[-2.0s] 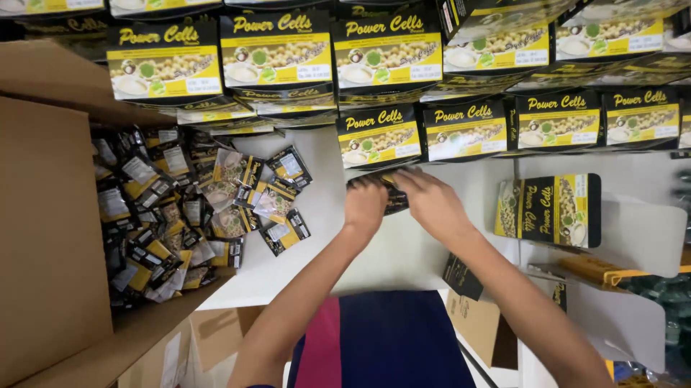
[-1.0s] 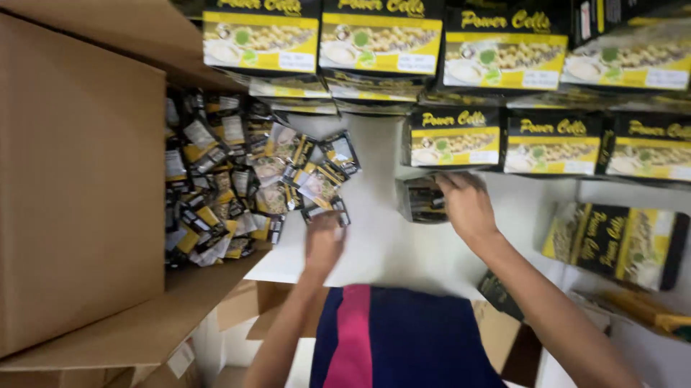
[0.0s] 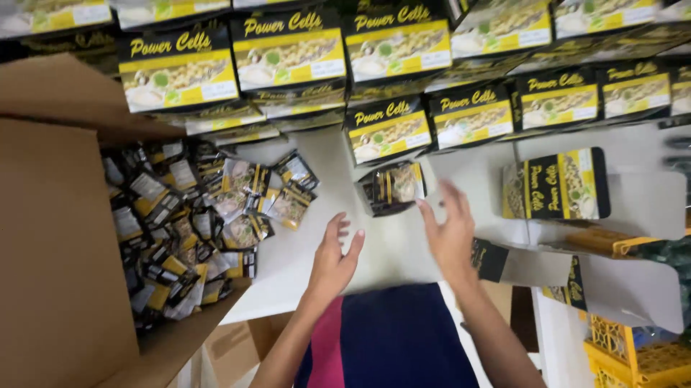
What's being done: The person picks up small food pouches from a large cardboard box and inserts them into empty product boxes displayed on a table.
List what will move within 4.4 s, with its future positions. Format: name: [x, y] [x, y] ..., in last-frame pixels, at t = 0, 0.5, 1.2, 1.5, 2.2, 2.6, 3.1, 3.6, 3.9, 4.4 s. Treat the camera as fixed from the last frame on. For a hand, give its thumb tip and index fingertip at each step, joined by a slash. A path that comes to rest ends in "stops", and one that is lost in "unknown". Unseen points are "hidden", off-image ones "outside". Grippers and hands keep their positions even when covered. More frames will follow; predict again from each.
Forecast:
black and yellow Power Cells box: [391, 189] [377, 206] [366, 213] [365, 214] [365, 235] [367, 238] [370, 239] stops
left hand: [364, 231]/[345, 210] [353, 225]/[337, 187] [349, 213]/[338, 187] [329, 224]/[346, 204] [340, 231]/[351, 219] [350, 235]/[347, 223] [352, 237]/[350, 228] stops
right hand: [419, 203]/[435, 184] [425, 216]/[425, 207] [389, 217]/[402, 181] [388, 246]/[382, 207] [347, 247]/[376, 207] [357, 238]/[371, 202] [358, 238]/[366, 208] [355, 239]/[354, 218] [356, 237]/[371, 205] [355, 238]/[362, 210]

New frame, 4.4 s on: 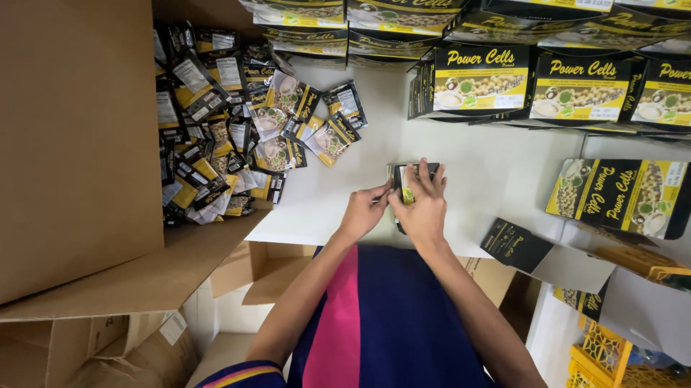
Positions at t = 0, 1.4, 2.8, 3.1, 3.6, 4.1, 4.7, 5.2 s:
black and yellow Power Cells box: [416, 194] [419, 200] [422, 197] [423, 195] [420, 195] [420, 190] [434, 189] [436, 177]
left hand: [389, 193]/[391, 180] [399, 217]/[390, 185] [394, 206]/[396, 200] [395, 204]/[395, 200] [406, 182]/[395, 172] [404, 178]/[400, 176] [400, 216]/[409, 187] [418, 195]/[409, 153]
right hand: [393, 193]/[408, 166] [403, 228]/[414, 195] [398, 223]/[406, 197] [402, 222]/[404, 198] [398, 223]/[403, 198] [400, 220]/[403, 195] [429, 227]/[437, 201] [429, 204]/[462, 183]

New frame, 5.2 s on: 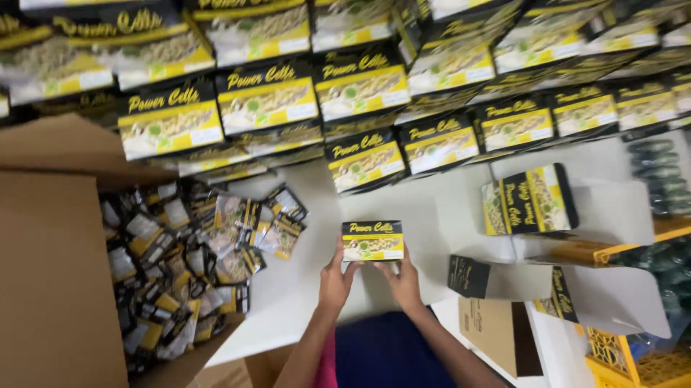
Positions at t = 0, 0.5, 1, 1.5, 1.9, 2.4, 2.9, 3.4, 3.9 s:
black and yellow Power Cells box: [373, 241] [383, 252] [349, 36] [349, 36] [349, 36] [349, 36] hidden hidden hidden
black and yellow Power Cells box: [488, 279] [488, 279] [488, 279] [488, 279] [460, 247] stops
heap of small black and yellow pouches: [254, 226] [254, 226] [254, 226] [249, 237] [278, 234] [298, 233] [309, 246] [292, 236] [291, 240]
left hand: [360, 263]/[338, 231] [363, 283]/[333, 248] [346, 111]/[284, 59] [267, 210]/[238, 202] [319, 262]/[298, 238] [291, 259]/[274, 241] [281, 268]/[265, 256] [278, 255]/[242, 238] [250, 231]/[223, 216]
right hand: [377, 266]/[399, 238] [392, 280]/[409, 248] [365, 136]/[402, 84] [462, 312]/[470, 318] [477, 266]/[510, 262] [285, 241]/[291, 211] [312, 256]/[323, 222] [280, 240]/[281, 207] [270, 232]/[264, 204]

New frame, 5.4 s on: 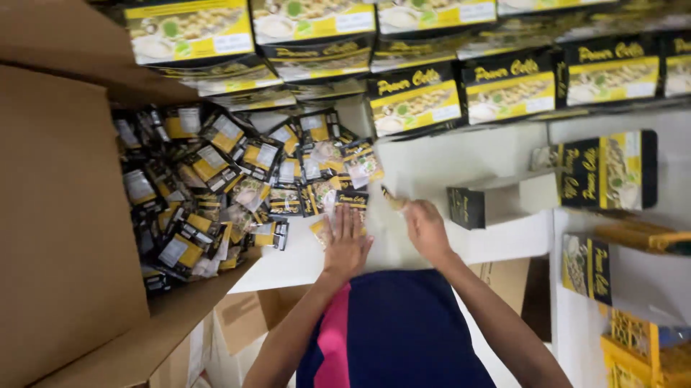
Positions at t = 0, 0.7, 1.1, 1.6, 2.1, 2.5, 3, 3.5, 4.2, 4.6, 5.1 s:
black and yellow Power Cells box: [491, 205] [491, 205] [491, 205] [491, 205] [497, 197] [484, 210] [430, 170] [428, 162] stops
small black and yellow pouch: [350, 209] [381, 215] [410, 245] [526, 251] [521, 216] hidden hidden hidden hidden hidden hidden
small black and yellow pouch: [394, 200] [420, 245] [450, 248] [566, 262] [600, 231] hidden hidden hidden hidden hidden hidden
small black and yellow pouch: [323, 231] [323, 231] [323, 231] [323, 231] [323, 231] [323, 231] [323, 231] [323, 231] [356, 238] [365, 241] [440, 224]
small black and yellow pouch: hidden hidden [366, 164] [366, 164] [366, 164] [366, 164] [366, 164] [366, 164] [387, 220] [397, 230] [511, 199]
left hand: [372, 239]/[357, 212] [400, 247]/[390, 210] [415, 280]/[416, 242] [504, 278]/[531, 241] [524, 231]/[522, 211] [472, 241]/[466, 242] [427, 190]/[426, 187] [398, 218]/[402, 203] [366, 260]/[361, 232] [369, 280]/[374, 232] [429, 238]/[445, 210]
right hand: [404, 214]/[402, 208] [423, 252]/[425, 227] [450, 269]/[455, 237] [570, 271]/[587, 248] [619, 252]/[609, 223] [522, 227]/[506, 210] [451, 193]/[447, 184] [441, 181]/[435, 169] [378, 248]/[380, 221] [390, 250]/[393, 214] [510, 207]/[507, 193]

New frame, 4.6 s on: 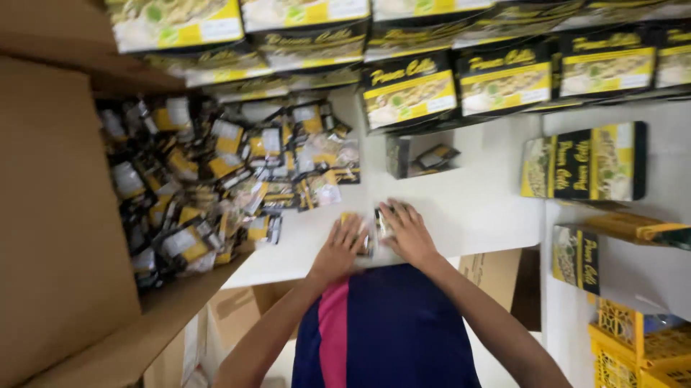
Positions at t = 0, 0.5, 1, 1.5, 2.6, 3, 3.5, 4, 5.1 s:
small black and yellow pouch: [356, 234] [432, 214] hidden hidden hidden hidden hidden hidden hidden
small black and yellow pouch: [389, 222] [500, 187] hidden hidden hidden hidden hidden hidden hidden
small black and yellow pouch: [318, 191] [318, 191] [318, 191] [319, 191] [329, 220] [327, 215] [447, 159] hidden hidden
small black and yellow pouch: [344, 162] [344, 162] [344, 162] [344, 162] [373, 222] [378, 233] [497, 167] hidden hidden
small black and yellow pouch: hidden hidden hidden hidden [323, 142] [323, 142] [323, 142] [323, 142] [324, 215]
left hand: [363, 274]/[366, 226] [422, 231]/[437, 203] [422, 172]/[419, 170] [333, 208]/[321, 187] [330, 248]/[330, 229] [339, 238]/[333, 208] [447, 182]/[451, 153] [411, 160]/[402, 142] [316, 221]/[298, 202]
right hand: [383, 243]/[383, 207] [500, 196]/[497, 182] [443, 169]/[430, 162] [366, 211]/[364, 206] [368, 251]/[369, 225] [376, 244]/[377, 208] [519, 183]/[517, 164] [422, 164]/[424, 164] [357, 233]/[358, 207]

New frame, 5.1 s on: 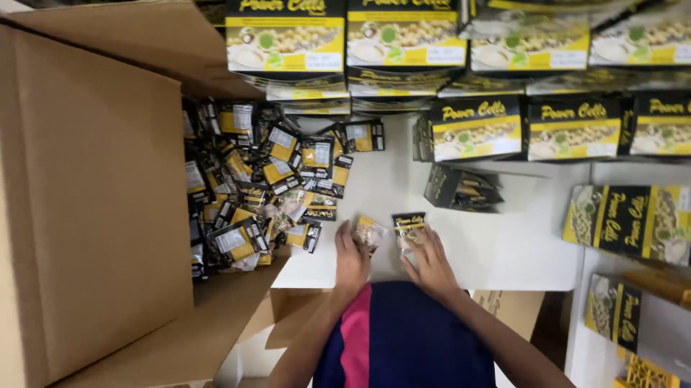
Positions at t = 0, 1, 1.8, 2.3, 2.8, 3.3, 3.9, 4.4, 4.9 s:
small black and yellow pouch: [367, 234] [494, 219] hidden hidden hidden hidden hidden hidden hidden
small black and yellow pouch: [409, 232] [587, 243] hidden hidden hidden hidden hidden hidden hidden
small black and yellow pouch: hidden [357, 255] [357, 255] [357, 255] [401, 244] [398, 236] [403, 244] [427, 256] [581, 207]
small black and yellow pouch: hidden [347, 208] [347, 208] [350, 215] [360, 227] [364, 231] [366, 237] [405, 256] [487, 176]
left hand: [364, 241]/[349, 219] [488, 250]/[507, 219] [472, 204]/[472, 170] [377, 214]/[351, 198] [358, 223]/[344, 198] [384, 254]/[374, 219] [387, 269]/[375, 228] [400, 268]/[403, 243] [494, 189]/[503, 170]
right hand: [403, 260]/[408, 234] [575, 239]/[580, 223] [477, 193]/[478, 189] [392, 270]/[402, 261] [413, 244]/[408, 220] [394, 251]/[400, 219] [394, 257]/[398, 229] [430, 265]/[438, 243] [586, 215]/[601, 194]

